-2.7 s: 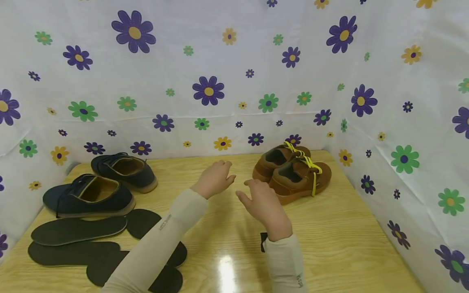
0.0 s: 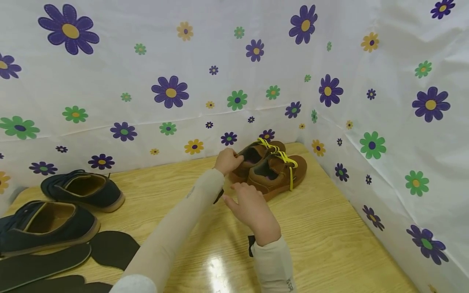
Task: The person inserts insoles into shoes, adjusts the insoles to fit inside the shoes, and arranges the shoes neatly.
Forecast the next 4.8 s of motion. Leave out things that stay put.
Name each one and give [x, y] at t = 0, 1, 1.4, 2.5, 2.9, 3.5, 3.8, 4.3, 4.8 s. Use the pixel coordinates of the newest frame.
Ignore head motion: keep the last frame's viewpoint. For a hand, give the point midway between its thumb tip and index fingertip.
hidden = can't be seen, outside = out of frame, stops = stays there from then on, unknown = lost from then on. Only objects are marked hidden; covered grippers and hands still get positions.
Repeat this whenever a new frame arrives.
brown shoe with yellow laces: [255, 155] [253, 158] [249, 160] [233, 170] [227, 172] [214, 179] [210, 184] [202, 192] [193, 201]
left hand: [232, 159] [226, 160] [222, 161] [204, 166] [196, 169] [182, 177] [182, 178] [175, 190] [166, 206]

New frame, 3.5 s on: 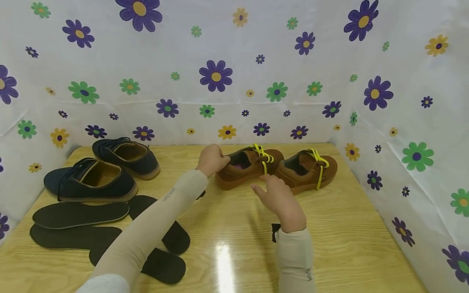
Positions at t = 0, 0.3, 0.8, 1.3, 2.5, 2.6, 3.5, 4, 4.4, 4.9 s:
brown shoe with yellow laces: [249, 166] [245, 169] [237, 176] [230, 182] [229, 195] [230, 196] [229, 199] [226, 200] [224, 200] [223, 201]
left hand: [216, 160] [216, 161] [209, 171] [200, 184] [205, 205] [205, 206] [208, 214] [207, 217] stops
right hand: [247, 179] [247, 180] [247, 180] [249, 179] [250, 180] [250, 180] [235, 186] [230, 188] stops

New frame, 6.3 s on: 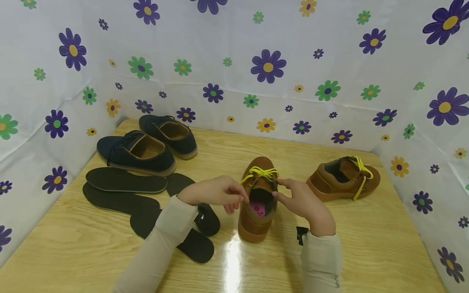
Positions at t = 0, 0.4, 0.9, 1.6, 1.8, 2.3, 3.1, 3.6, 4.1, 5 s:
black insole with yellow-blue edge: [126, 181] [126, 181] [126, 181] [126, 181] [126, 181] [125, 180] [125, 175] [126, 164] [149, 154] [192, 145]
left hand: [236, 197] [203, 160] [130, 136] [80, 160] [86, 167] [88, 173] [87, 161] [94, 142] [115, 133] [154, 127]

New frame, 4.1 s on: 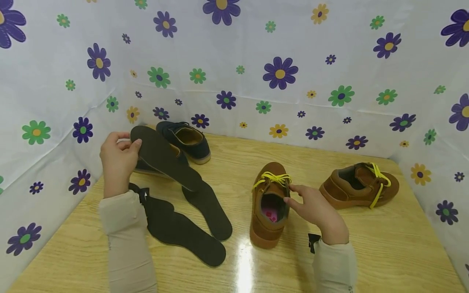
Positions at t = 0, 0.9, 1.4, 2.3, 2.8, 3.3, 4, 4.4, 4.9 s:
black insole with yellow-blue edge: [166, 158] [206, 149] [229, 149] [259, 156] [268, 158] [274, 165] [277, 172] [277, 174] [275, 176]
left hand: [135, 138] [170, 132] [189, 132] [211, 140] [215, 139] [236, 156] [243, 164] [247, 167] [250, 172]
right hand: [276, 189] [277, 189] [280, 173] [277, 161] [285, 167] [286, 171] [290, 166] [279, 170] [261, 177]

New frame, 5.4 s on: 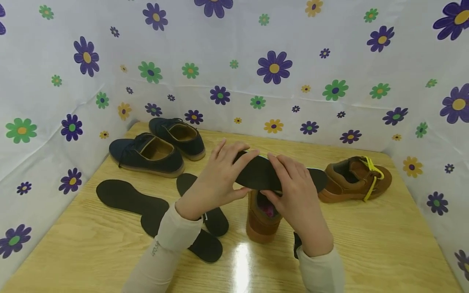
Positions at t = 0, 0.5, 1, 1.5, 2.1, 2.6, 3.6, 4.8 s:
brown shoe with yellow laces: [262, 207] [262, 207] [269, 198] stops
black insole with yellow-blue edge: [268, 173] [280, 160] [315, 160] [311, 187] [308, 230] [298, 225] [281, 211] [279, 210]
left hand: [246, 170] [252, 149] [262, 179] stops
right hand: [255, 174] [274, 163] [304, 159] [303, 178] [295, 215] [283, 213] [266, 193] [268, 220]

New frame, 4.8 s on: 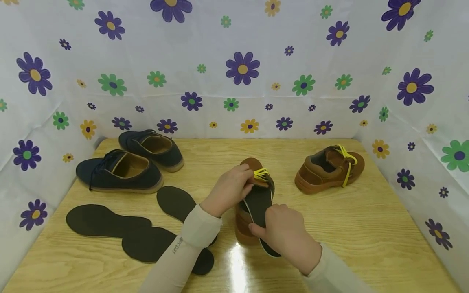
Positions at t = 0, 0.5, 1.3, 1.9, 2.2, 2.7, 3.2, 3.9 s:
black insole with yellow-blue edge: [262, 211] [260, 205] [256, 201] [253, 200] [251, 200] [253, 199] [255, 200] [252, 196]
right hand: [251, 223] [252, 213] [247, 201] [244, 199] [243, 199] [242, 210] [248, 210] [241, 197]

